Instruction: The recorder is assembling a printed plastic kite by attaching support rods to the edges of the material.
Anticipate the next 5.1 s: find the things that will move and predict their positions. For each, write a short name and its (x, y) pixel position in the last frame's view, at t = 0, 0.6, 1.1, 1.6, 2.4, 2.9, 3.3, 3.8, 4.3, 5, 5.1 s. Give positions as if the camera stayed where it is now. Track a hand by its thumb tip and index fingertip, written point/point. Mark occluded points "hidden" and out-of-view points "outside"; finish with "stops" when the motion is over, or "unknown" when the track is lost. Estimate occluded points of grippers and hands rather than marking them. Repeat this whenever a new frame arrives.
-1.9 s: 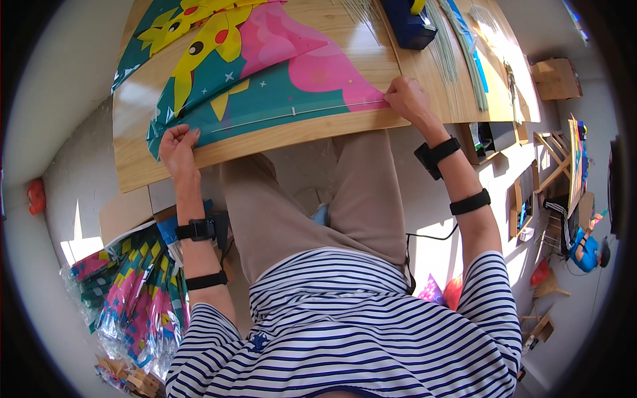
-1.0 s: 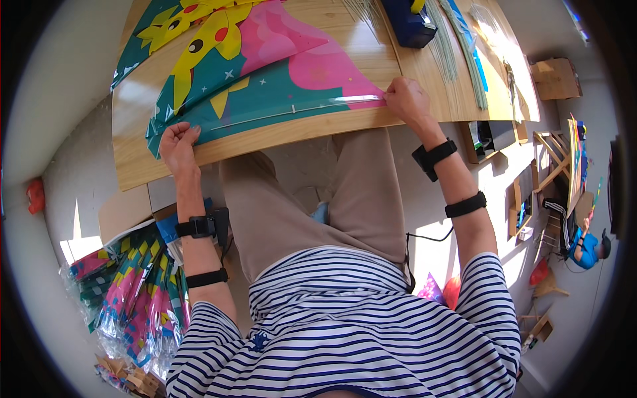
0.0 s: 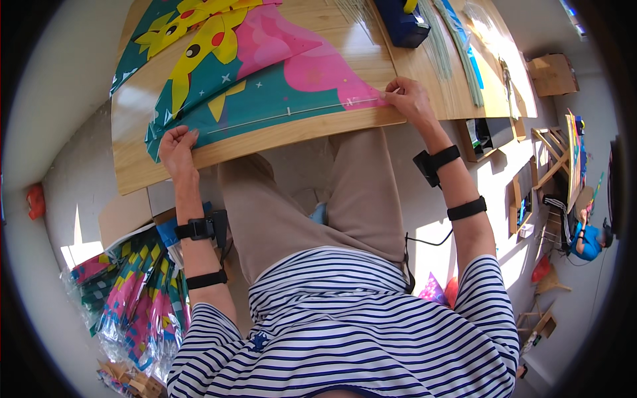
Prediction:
left hand: (195, 130)/(186, 127) (194, 130)/(184, 127) (196, 131)/(187, 128) (200, 136)/(190, 133) (205, 137)/(195, 135) (204, 138)/(191, 136) (197, 142)/(186, 140) (256, 159)/(226, 131) (258, 166)/(228, 129) (247, 170)/(230, 128) (246, 171)/(228, 128)
right hand: (384, 93)/(391, 94) (382, 97)/(390, 98) (383, 97)/(394, 97) (385, 97)/(396, 97) (385, 97)/(396, 99) (383, 98)/(395, 99) (382, 97)/(395, 97) (385, 95)/(399, 97) (318, 110)/(320, 79) (269, 163)/(269, 113) (277, 160)/(281, 110)

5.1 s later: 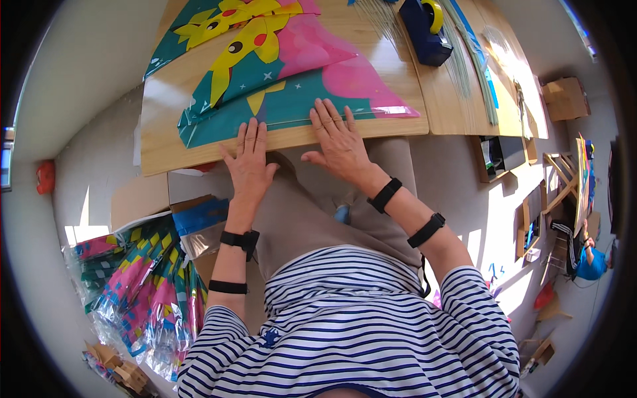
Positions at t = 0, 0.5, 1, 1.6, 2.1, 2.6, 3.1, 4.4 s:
left hand: (273, 167)/(262, 123) (316, 166)/(317, 118) (312, 167)/(315, 120) (320, 164)/(319, 118) (289, 167)/(281, 123) (287, 163)/(265, 125) (321, 164)/(313, 123) (320, 163)/(315, 123)
right hand: (307, 158)/(316, 112) (330, 154)/(349, 110) (367, 150)/(384, 109) (351, 145)/(364, 101) (352, 150)/(358, 106) (350, 150)/(357, 104) (360, 150)/(369, 106) (392, 129)/(407, 102)

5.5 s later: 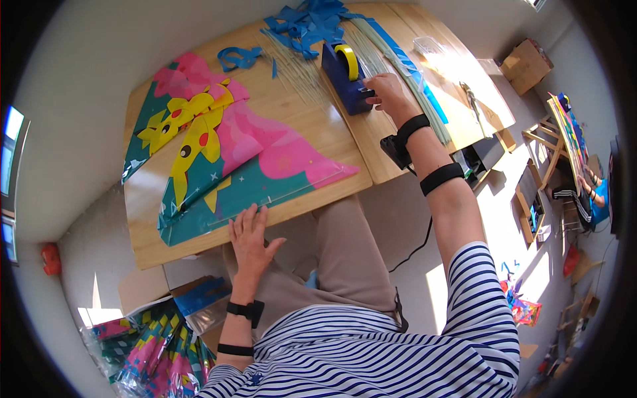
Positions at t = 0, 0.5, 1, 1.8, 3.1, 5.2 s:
small piece of clear tape: hidden (368, 97) (368, 103) (282, 165) (269, 196) (272, 198)
left hand: (281, 242)/(264, 209) (280, 241)/(264, 209) (280, 242)/(264, 209) (279, 241)/(260, 214) (291, 242)/(276, 224) (289, 231)/(277, 218)
right hand: (362, 80)/(366, 84) (371, 96)/(370, 103) (370, 99)/(369, 105) (287, 164)/(289, 162) (270, 188)/(272, 189) (272, 187)/(272, 185)

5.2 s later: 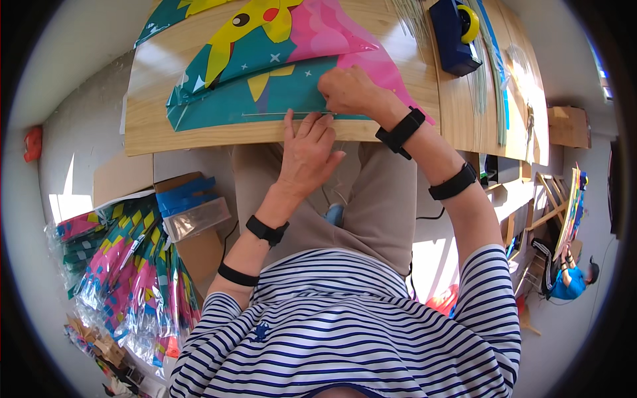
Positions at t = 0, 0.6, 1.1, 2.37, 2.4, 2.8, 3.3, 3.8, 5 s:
left hand: (338, 154)/(333, 135) (337, 155)/(333, 130) (339, 157)/(335, 130) (319, 112)/(322, 111) (318, 113)/(321, 111) (320, 112)/(321, 112) (308, 113)/(308, 111) (224, 116)/(223, 115) (263, 148)/(240, 114)
right hand: (335, 97)/(335, 96) (335, 96)/(336, 93) (339, 94)/(340, 85) (342, 114)/(341, 112) (342, 114)/(341, 112) (376, 115)/(377, 112) (409, 117)/(408, 113) (409, 113)/(411, 110) (359, 158)/(372, 114)

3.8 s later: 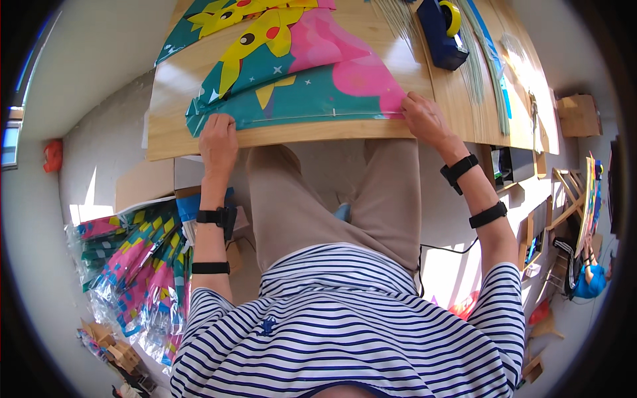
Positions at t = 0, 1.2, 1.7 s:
left hand: (236, 124)/(235, 123) (272, 152)/(250, 121) (280, 150)/(266, 122)
right hand: (406, 111)/(407, 108) (361, 156)/(369, 114) (464, 79)/(468, 76)

